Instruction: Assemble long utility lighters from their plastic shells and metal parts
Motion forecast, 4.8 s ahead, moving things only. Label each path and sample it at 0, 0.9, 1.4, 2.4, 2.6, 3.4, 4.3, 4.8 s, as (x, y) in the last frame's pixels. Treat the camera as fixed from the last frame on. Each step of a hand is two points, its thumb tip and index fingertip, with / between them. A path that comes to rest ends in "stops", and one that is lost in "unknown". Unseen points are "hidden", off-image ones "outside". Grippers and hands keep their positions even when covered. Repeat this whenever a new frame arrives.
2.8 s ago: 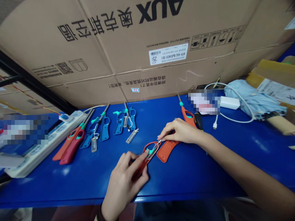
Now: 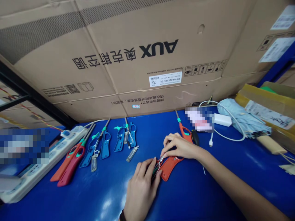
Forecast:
orange lighter body with metal nozzle: (156, 168) (153, 172) (154, 172) (148, 182) stops
clear fuel tank: (132, 153) (132, 153) (132, 153) (122, 184) (126, 194) (135, 191) stops
left hand: (158, 171)/(157, 159) (153, 178)/(158, 169) (153, 177)/(155, 166) (123, 188)/(121, 184) (126, 202)/(126, 195) (132, 201)/(135, 193) stops
right hand: (162, 157)/(161, 157) (162, 159)/(161, 159) (162, 159)/(160, 159) (146, 186)/(147, 183) (148, 183)/(149, 181) (148, 179)/(149, 179) stops

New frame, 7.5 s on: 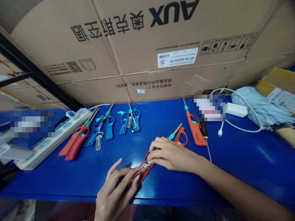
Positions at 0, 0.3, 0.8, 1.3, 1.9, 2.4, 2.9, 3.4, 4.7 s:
clear fuel tank: (139, 171) (140, 171) (140, 170) (141, 169) (141, 169) (141, 169) (137, 176) (137, 179) (141, 175)
left hand: (133, 176)/(139, 171) (133, 176)/(139, 171) (134, 177)/(139, 170) (135, 177)/(140, 170) (134, 177)/(139, 169) (135, 179)/(140, 171) (136, 182)/(139, 173) (135, 190)/(136, 177) (136, 184)/(138, 172)
right hand: (151, 161)/(149, 163) (150, 162)/(149, 164) (151, 162)/(149, 163) (151, 161)/(151, 161) (151, 160)/(152, 161) (150, 163)/(151, 164) (148, 172)/(143, 168) (146, 172)/(144, 169) (171, 128)/(171, 129)

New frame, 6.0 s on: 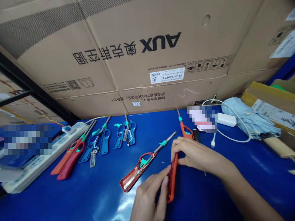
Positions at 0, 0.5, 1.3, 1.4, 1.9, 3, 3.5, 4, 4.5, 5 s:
orange lighter cover shell: (173, 174) (144, 189) (139, 168) (138, 168) (135, 166) (137, 167) (137, 167) (136, 169) (137, 169) (141, 167)
left hand: (167, 183)/(171, 167) (146, 201)/(142, 179) (138, 175)/(135, 166) (138, 175)/(134, 166) (135, 174)/(132, 167) (137, 178)/(133, 166) (136, 175)/(134, 166) (137, 176)/(135, 166) (137, 176)/(138, 166) (146, 166)/(148, 157)
right hand: (176, 163)/(173, 165) (148, 177)/(151, 172) (157, 140)/(156, 143) (156, 142)/(156, 145) (159, 149)/(156, 145) (158, 153)/(154, 152) (158, 153)/(155, 154) (157, 154)/(153, 153) stops

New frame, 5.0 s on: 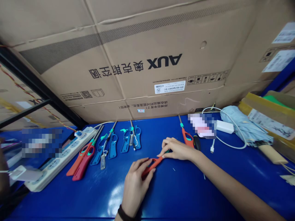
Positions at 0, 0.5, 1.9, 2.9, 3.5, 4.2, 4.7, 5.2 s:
left hand: (152, 169)/(154, 160) (153, 170)/(153, 167) (153, 170)/(154, 166) (149, 174)/(153, 162) (150, 173)/(154, 162) (151, 172)/(154, 160) (150, 171)/(155, 160) (151, 168)/(151, 158)
right hand: (162, 157)/(157, 157) (162, 157)/(157, 156) (162, 158)/(157, 157) (157, 161)/(155, 159) (157, 163)/(155, 159) (157, 162)/(154, 158) (159, 163)/(153, 156) (156, 160)/(155, 159)

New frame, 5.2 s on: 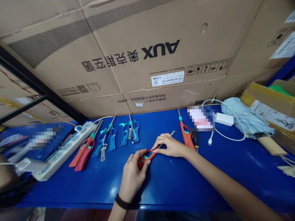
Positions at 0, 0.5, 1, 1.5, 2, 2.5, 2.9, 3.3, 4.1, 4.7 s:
orange lighter body with metal nozzle: (148, 157) (148, 161) (148, 164) (146, 166) (149, 166) (150, 167) (146, 166) (147, 167) (145, 156) (161, 142)
orange lighter cover shell: (145, 160) (144, 165) (143, 168) (140, 171) (143, 172) (144, 173) (141, 171) (141, 172) (142, 164) (156, 146)
left hand: (147, 160)/(148, 151) (147, 166)/(147, 152) (142, 175)/(142, 167) (138, 180)/(137, 174) (142, 180)/(142, 174) (145, 177)/(142, 177) (139, 177)/(137, 176) (138, 178)/(136, 177) (144, 161)/(140, 173) (157, 150)/(155, 150)
right hand: (153, 153)/(152, 152) (151, 164)/(149, 157) (151, 164)/(149, 162) (149, 166)/(147, 164) (147, 175)/(146, 171) (148, 175)/(146, 171) (150, 171)/(145, 164) (150, 172)/(147, 166) (155, 130)/(151, 133) (174, 130)/(169, 122)

